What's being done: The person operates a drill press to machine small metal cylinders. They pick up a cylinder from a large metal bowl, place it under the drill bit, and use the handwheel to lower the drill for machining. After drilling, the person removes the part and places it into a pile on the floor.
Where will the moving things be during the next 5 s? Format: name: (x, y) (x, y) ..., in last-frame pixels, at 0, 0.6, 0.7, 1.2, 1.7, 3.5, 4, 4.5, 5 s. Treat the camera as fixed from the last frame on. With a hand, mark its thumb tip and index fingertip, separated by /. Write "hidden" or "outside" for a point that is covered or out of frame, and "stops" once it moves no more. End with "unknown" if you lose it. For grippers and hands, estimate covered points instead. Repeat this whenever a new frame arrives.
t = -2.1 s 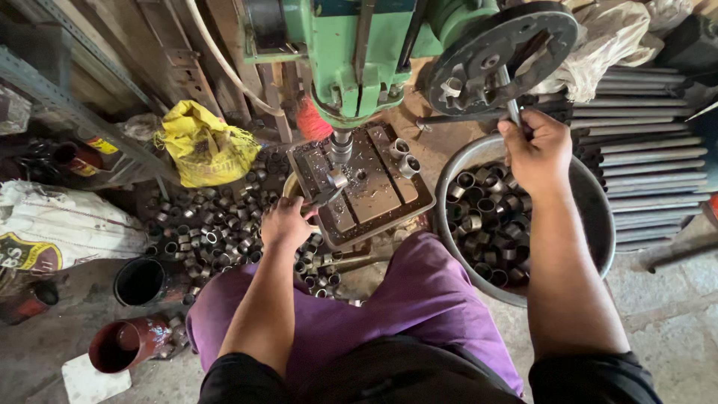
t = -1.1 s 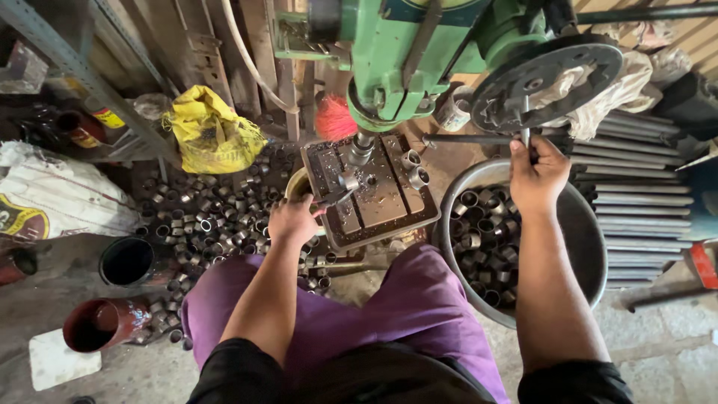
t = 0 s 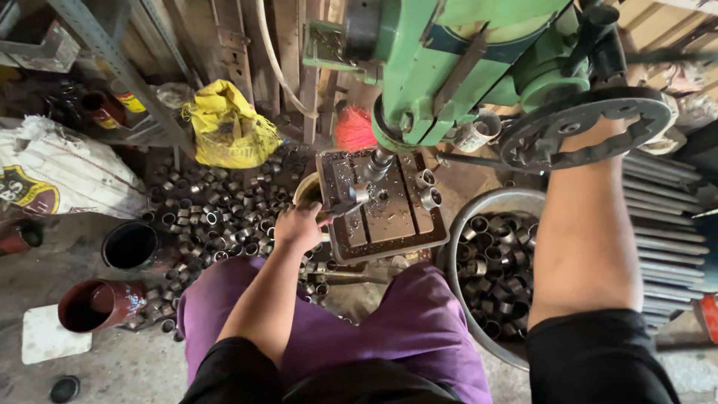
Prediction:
black drill press handwheel with levers: (581, 128) (574, 135) (569, 132) (565, 131) (567, 131) (580, 144) stops
red-handled pliers: (338, 210) (336, 210) (335, 210) (336, 209) (334, 209) (290, 203) (363, 253) (377, 266) (350, 239)
small hollow metal cylinder: hidden hidden hidden hidden hidden (537, 284) (439, 256) (410, 252) (374, 230)
left hand: (328, 219)/(318, 211) (326, 217)/(314, 211) (327, 218)/(313, 210) (325, 220)/(315, 206) (323, 219)/(314, 204) (287, 221)/(278, 215) (333, 275)/(351, 264) (342, 294)/(363, 277) (322, 255)/(328, 235)
right hand: (587, 58)/(566, 58) (559, 188)/(565, 178) (544, 185)/(553, 174) (546, 184)/(544, 184) (593, 216)/(631, 198) (550, 290)/(551, 281) (443, 262)/(444, 239) (405, 266)/(417, 240) (487, 253)/(494, 236)

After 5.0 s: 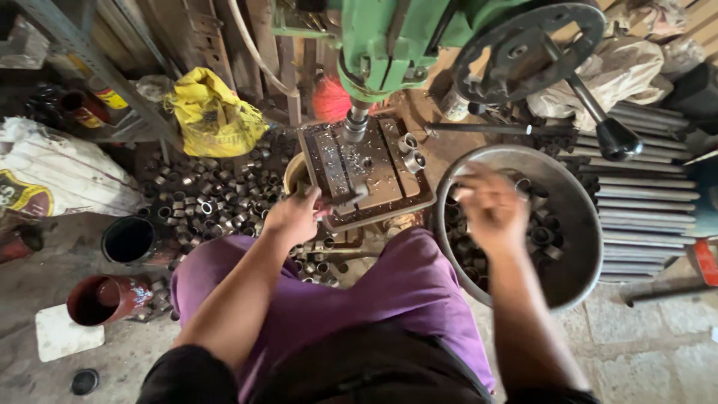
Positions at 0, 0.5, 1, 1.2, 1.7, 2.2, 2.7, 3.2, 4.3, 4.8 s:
black drill press handwheel with levers: (527, 53) (531, 55) (526, 54) (524, 58) (519, 56) (514, 53) (510, 50) (507, 49) (527, 48) (512, 48)
red-handled pliers: (338, 202) (323, 174) stops
small hollow metal cylinder: (360, 191) (343, 159) stops
left hand: (311, 220)/(316, 201) (314, 183)/(306, 174) (315, 184)/(304, 177) (314, 186)/(304, 176) (314, 184)/(304, 175) (314, 182)/(303, 177) (314, 179)/(303, 170) (313, 179)/(302, 173) stops
right hand: (464, 191)/(470, 173) (586, 87)/(599, 83) (544, 109)/(544, 99) (522, 115)/(529, 104) (508, 113)/(513, 108) (503, 109)/(509, 102) (500, 104)/(506, 102) (498, 102)/(502, 96) (548, 32)/(545, 3) (521, 122)/(518, 100)

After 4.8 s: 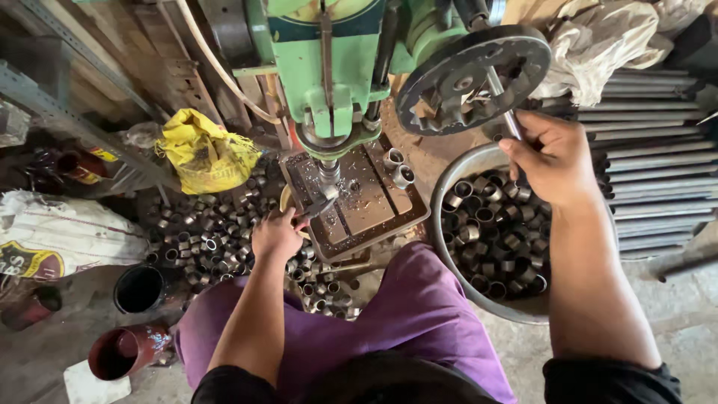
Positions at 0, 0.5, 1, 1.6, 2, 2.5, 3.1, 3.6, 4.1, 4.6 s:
red-handled pliers: (314, 210) (313, 211) (310, 210) (306, 204) (309, 211) (271, 232) (238, 244) (340, 248) (355, 252) (358, 247)
small hollow metal cylinder: (330, 191) (331, 193) (328, 186) (317, 178) (320, 187) (286, 207) hidden hidden hidden hidden
small hollow metal cylinder: hidden hidden hidden hidden hidden hidden (462, 233) (408, 233) (389, 233) (387, 241)
left hand: (306, 218)/(293, 215) (308, 225)/(295, 217) (304, 237)/(289, 214) (296, 238)/(285, 213) (300, 233)/(284, 216) (262, 257)/(262, 242) (249, 268)/(223, 246) (323, 265)/(328, 253) (332, 264)/(340, 261) (321, 287)/(341, 257)
right hand: (502, 143)/(495, 120) (469, 141)/(471, 140) (615, 200)/outside (583, 244)/(589, 240) (513, 269)/(517, 261) (507, 239)/(513, 237) (470, 226)/(464, 220) (421, 217)/(410, 232) (395, 241)/(394, 230) (395, 251)/(395, 238)

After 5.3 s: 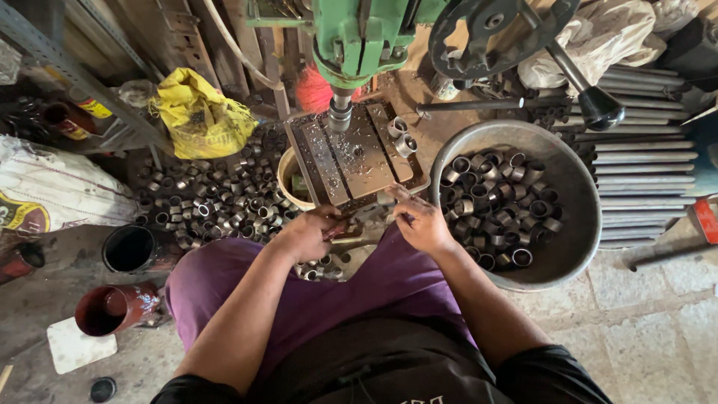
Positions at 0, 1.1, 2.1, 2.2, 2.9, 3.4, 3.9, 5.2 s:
black drill press handwheel with levers: (499, 24) (499, 24) (525, 31) (524, 31) (514, 26) (524, 29) (529, 29) (545, 46)
red-handled pliers: (357, 215) (355, 216) (320, 172) stops
small hollow metal cylinder: (386, 199) (385, 199) (339, 154) stops
left hand: (322, 248)/(342, 233) (322, 237)/(340, 227) (314, 179)/(301, 174) (314, 179)/(301, 172) (312, 186)/(301, 176) stops
right hand: (397, 213)/(398, 214) (393, 217)/(388, 186) (565, 88)/(572, 71) (538, 95)/(536, 82) (496, 98)/(500, 113) (494, 97)/(495, 106) (498, 89)/(492, 104) outside

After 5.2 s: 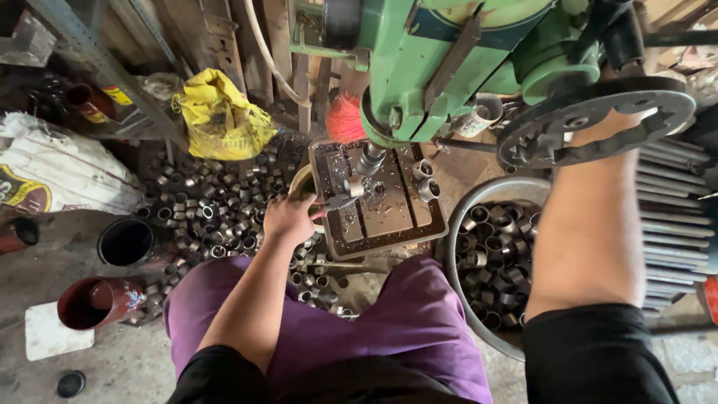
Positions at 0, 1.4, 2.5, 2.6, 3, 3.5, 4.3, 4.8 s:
black drill press handwheel with levers: (592, 122) (561, 114) (587, 121) stops
red-handled pliers: (335, 202) (328, 199) (311, 198) (304, 197) (252, 223) (339, 237) (371, 261) (343, 225)
small hollow metal cylinder: (355, 187) (351, 184) (334, 180) (323, 177) hidden hidden hidden hidden
small hollow metal cylinder: hidden hidden hidden hidden hidden (471, 250) (403, 250) (369, 214)
left hand: (322, 212)/(314, 202) (322, 207)/(310, 198) (292, 218)/(291, 195) (280, 223)/(282, 202) (251, 237)/(243, 212) (323, 248)/(328, 253) (335, 282)/(355, 266) (310, 240)/(320, 211)
right hand: (580, 60)/(573, 62) (543, 188)/(547, 174) (625, 261)/(702, 258) (592, 247)/(618, 237) (478, 251)/(486, 250) (489, 242)/(480, 241) (408, 271)/(409, 238) (470, 253)/(481, 230)

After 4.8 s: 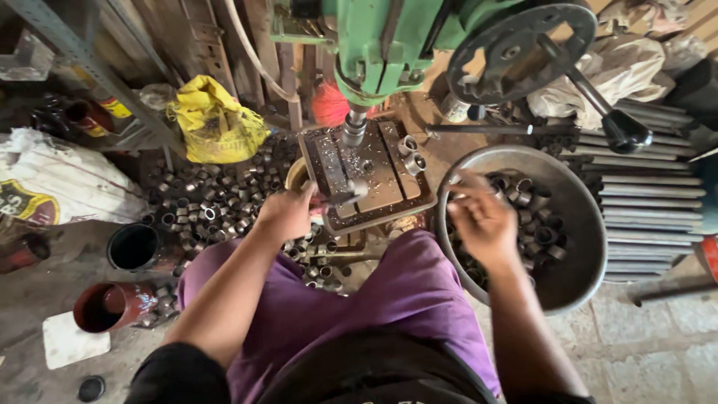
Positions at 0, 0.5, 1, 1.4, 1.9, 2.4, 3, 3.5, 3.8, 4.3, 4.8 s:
black drill press handwheel with levers: (521, 53) (531, 56) (534, 58) (535, 56) (535, 58) (535, 59) (532, 62) (529, 64) (524, 63) (527, 64) (548, 68)
red-handled pliers: (334, 200) (321, 182) (323, 185) stops
small hollow metal cylinder: (358, 187) (341, 166) stops
left hand: (304, 216)/(312, 188) (309, 194)/(302, 187) (314, 194)/(302, 187) stops
right hand: (452, 205)/(459, 181) (596, 99)/(602, 78) (562, 113)/(577, 88) (563, 112)/(576, 89) (556, 121)/(564, 96) (533, 131)/(530, 123) (526, 131)/(528, 118) (516, 129)/(517, 119) (512, 128)/(513, 116) (505, 124)/(510, 115) (507, 128)/(508, 122)

